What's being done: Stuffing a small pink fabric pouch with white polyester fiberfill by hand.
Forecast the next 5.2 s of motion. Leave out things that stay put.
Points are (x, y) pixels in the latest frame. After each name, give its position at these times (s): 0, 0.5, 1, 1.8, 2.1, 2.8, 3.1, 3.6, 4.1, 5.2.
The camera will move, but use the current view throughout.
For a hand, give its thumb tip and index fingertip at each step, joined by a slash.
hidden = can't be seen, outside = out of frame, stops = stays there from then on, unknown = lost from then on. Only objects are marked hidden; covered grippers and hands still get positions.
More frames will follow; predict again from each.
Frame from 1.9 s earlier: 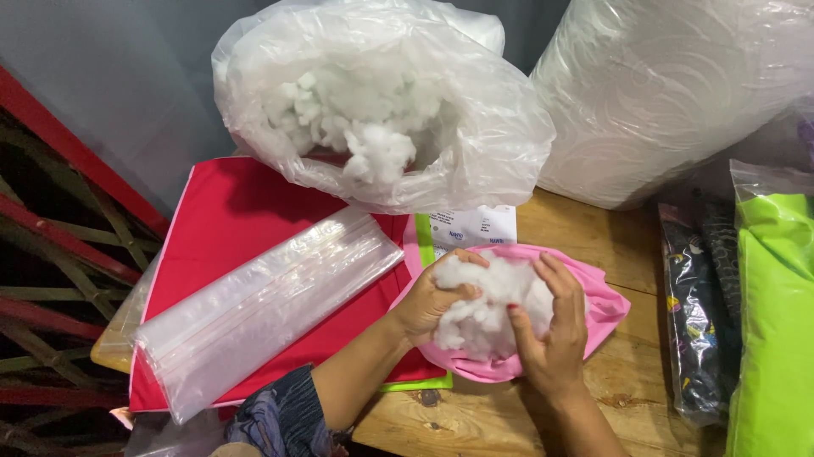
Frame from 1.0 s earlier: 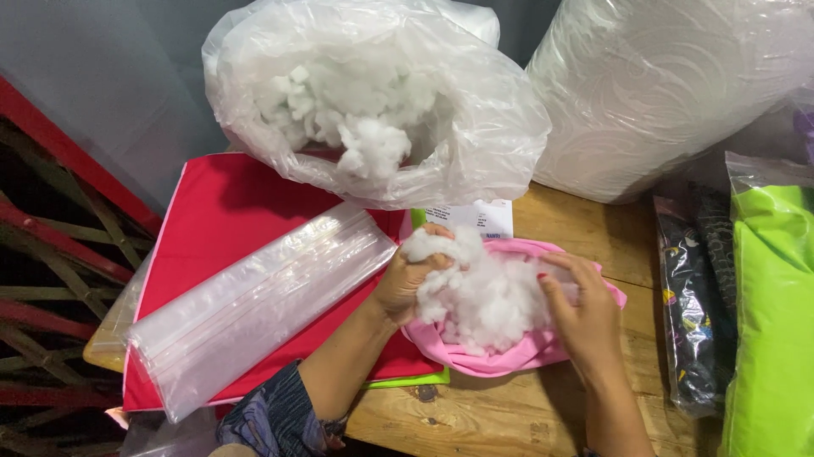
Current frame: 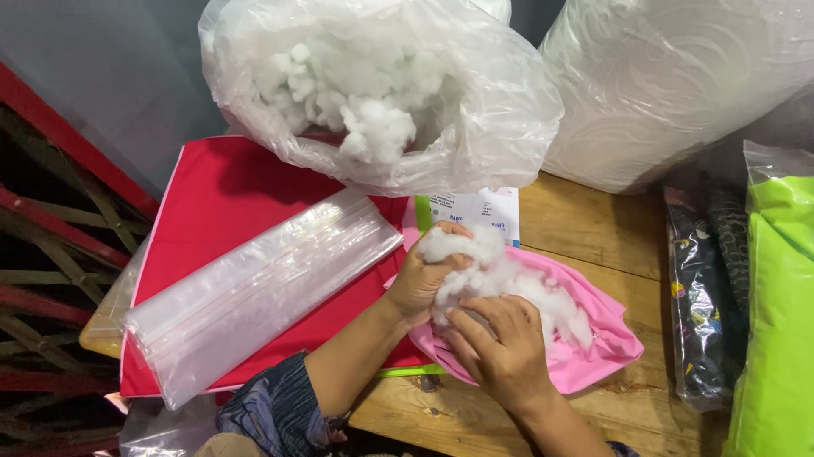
pink fabric pouch: (541, 324) (541, 324) (528, 330) (512, 326) stops
large clump of white fiberfill: (490, 282) (496, 296) (495, 306) (495, 312) (497, 309) (491, 304) (496, 305) (485, 304) (492, 308) (499, 302)
left hand: (470, 262)/(464, 239) (466, 248)/(459, 221) (497, 294)/(494, 259) (502, 310)/(515, 279) (496, 299)/(501, 273) (456, 249)/(449, 226) (434, 235)/(424, 210) (455, 256)/(449, 227) (491, 298)/(487, 271) (495, 289)/(498, 273)
right hand: (445, 325)/(452, 315) (602, 287)/(600, 288) (539, 313)/(540, 304) (513, 315)/(528, 284) (557, 300)/(564, 291) (569, 292)/(570, 286) (600, 290)/(605, 279) (559, 315)/(550, 299) (518, 330)/(519, 321) (496, 325)/(500, 310)

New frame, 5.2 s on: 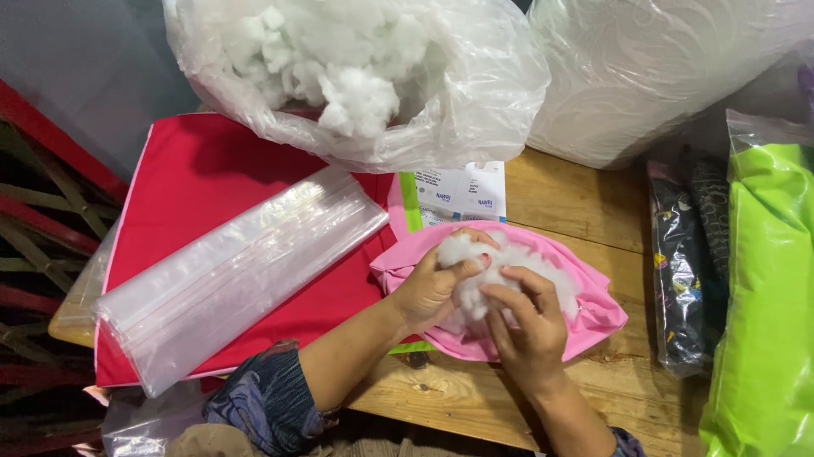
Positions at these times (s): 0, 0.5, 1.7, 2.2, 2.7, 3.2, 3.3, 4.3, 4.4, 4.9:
large clump of white fiberfill: (490, 277) (492, 281) (492, 279) (492, 285) (505, 286) (506, 287) (506, 287) (498, 286) stops
left hand: (485, 263)/(488, 248) (473, 245)/(469, 239) (487, 264)/(499, 263) (474, 251)/(482, 243) (490, 270)/(476, 234) (479, 256)/(476, 215) (477, 254)/(465, 188) (470, 242)/(465, 238) (463, 234)/(455, 232) (477, 251)/(468, 246)
right hand: (487, 301)/(490, 285) (553, 285)/(566, 272) (496, 311)/(498, 305) (557, 293)/(563, 290) (594, 282)/(598, 288) (606, 282)/(606, 289) (608, 279)/(605, 289) (677, 294)/(669, 286) (636, 282)/(639, 287) (563, 282)/(553, 268)

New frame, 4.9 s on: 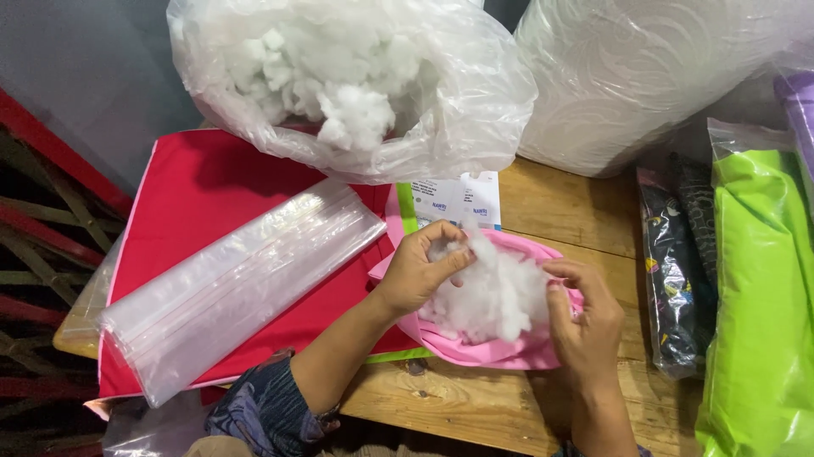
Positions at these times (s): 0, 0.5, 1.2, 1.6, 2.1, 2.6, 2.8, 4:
large clump of white fiberfill: (491, 289) (498, 292) (490, 284) (489, 292) (499, 282) (503, 294) (504, 288) (539, 296)
left hand: (472, 255)/(463, 250) (493, 291)/(491, 288) (467, 308)/(477, 297) (466, 305)/(486, 281) (477, 296)/(504, 238) (479, 273)/(498, 241) (491, 298)/(508, 241) (509, 319)/(509, 298)
right hand: (556, 283)/(545, 270) (540, 294)/(551, 282) (474, 333)/(476, 291) (494, 327)/(486, 281) (489, 299)/(487, 282) (539, 286)/(549, 269) (498, 303)/(506, 271) (469, 314)/(481, 264)

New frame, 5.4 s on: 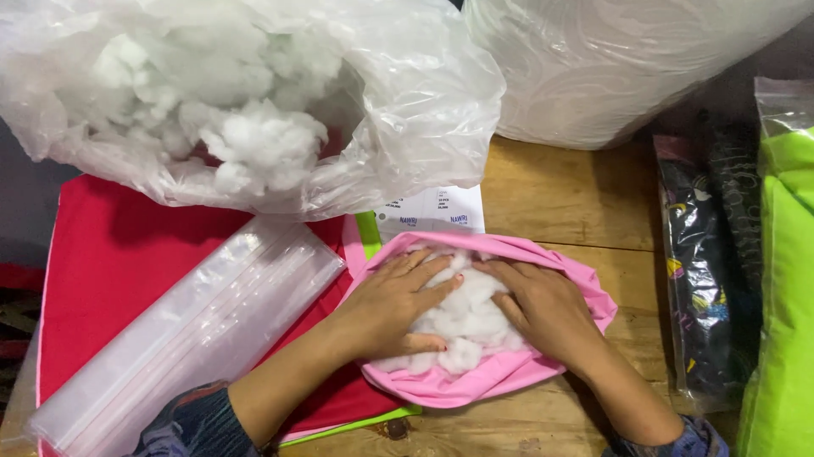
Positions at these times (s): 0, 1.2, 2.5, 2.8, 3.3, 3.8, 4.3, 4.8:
pink fabric pouch: (481, 320) (460, 350) stops
large clump of white fiberfill: (466, 315) (459, 330) (452, 331) (464, 310) (481, 295) (479, 300) (465, 309) (483, 307)
left hand: (441, 349)/(456, 282) (480, 380)/(485, 305) (430, 322)/(448, 296) (392, 379)/(439, 336) (426, 309)/(434, 295) (472, 387)/(449, 330) (415, 270)/(417, 281) (446, 309)/(463, 301)
right hand: (497, 297)/(482, 268) (513, 336)/(510, 338) (515, 325)/(510, 315) (436, 398)/(436, 365) (528, 320)/(520, 321) (505, 326)/(507, 318) (528, 361)/(523, 283) (538, 335)/(541, 296)

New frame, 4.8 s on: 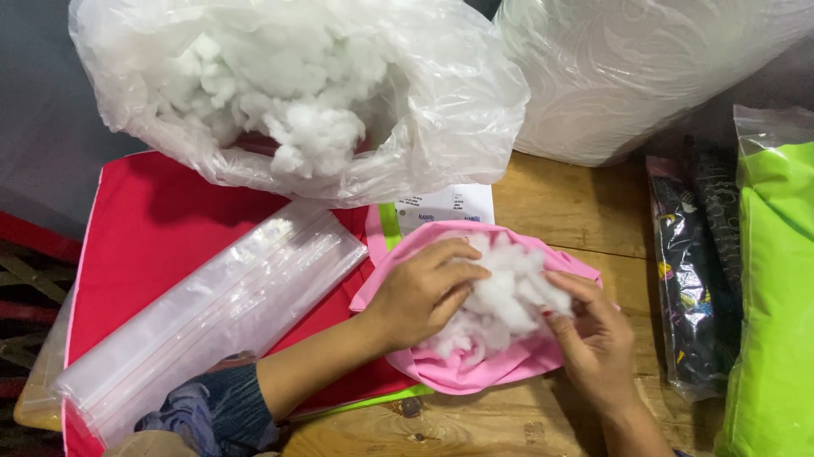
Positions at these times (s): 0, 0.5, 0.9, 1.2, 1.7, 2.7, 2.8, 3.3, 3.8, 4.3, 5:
large clump of white fiberfill: (496, 292) (475, 297) (488, 300) (469, 301) (477, 300) stops
small tuft of white fiberfill: hidden hidden hidden hidden hidden (274, 140) (274, 144) (321, 109) (372, 97) (489, 193) (568, 309)
left hand: (466, 287)/(483, 279) (451, 318)/(444, 310) (459, 369)/(491, 282) (428, 323)/(469, 274) (472, 340)/(488, 284) (377, 198)/(368, 157) (287, 138)/(271, 102) (311, 121)/(315, 96) (366, 154)/(339, 88) (378, 187)/(374, 116) (466, 294)/(505, 243)
right hand: (547, 314)/(551, 278) (511, 327)/(496, 285) (521, 304)/(521, 258) (477, 329)/(475, 272) (506, 320)/(503, 268) (392, 285)/(389, 232) (345, 237)/(323, 180) (338, 128)/(334, 102) (357, 107)/(364, 88) (478, 212)/(477, 188) (563, 324)/(541, 305)

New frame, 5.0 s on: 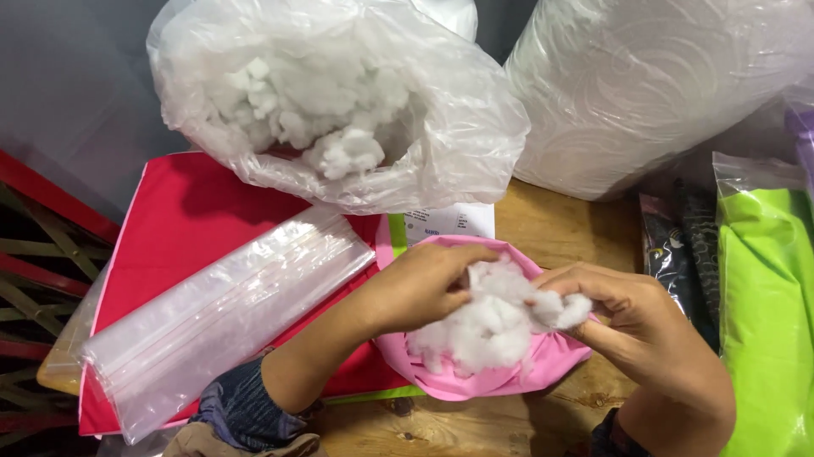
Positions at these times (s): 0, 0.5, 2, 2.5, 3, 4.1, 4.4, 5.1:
small tuft of white fiberfill: (555, 308) (549, 283) (525, 258) (500, 253) (531, 257) (514, 253) (517, 254) hidden
left hand: (466, 297)/(504, 254) (507, 316)/(517, 250) (471, 269)/(462, 273) (482, 270)/(464, 277) (470, 271)/(486, 245) (449, 287)/(448, 263) (482, 321)/(488, 281) (433, 346)/(465, 296)
right hand: (549, 322)/(532, 306) (542, 298)/(534, 303) (529, 269)/(524, 270) (501, 280)/(495, 270) (542, 271)/(529, 251) (531, 264)/(525, 243) (517, 261)/(512, 244) (513, 337)/(502, 288)

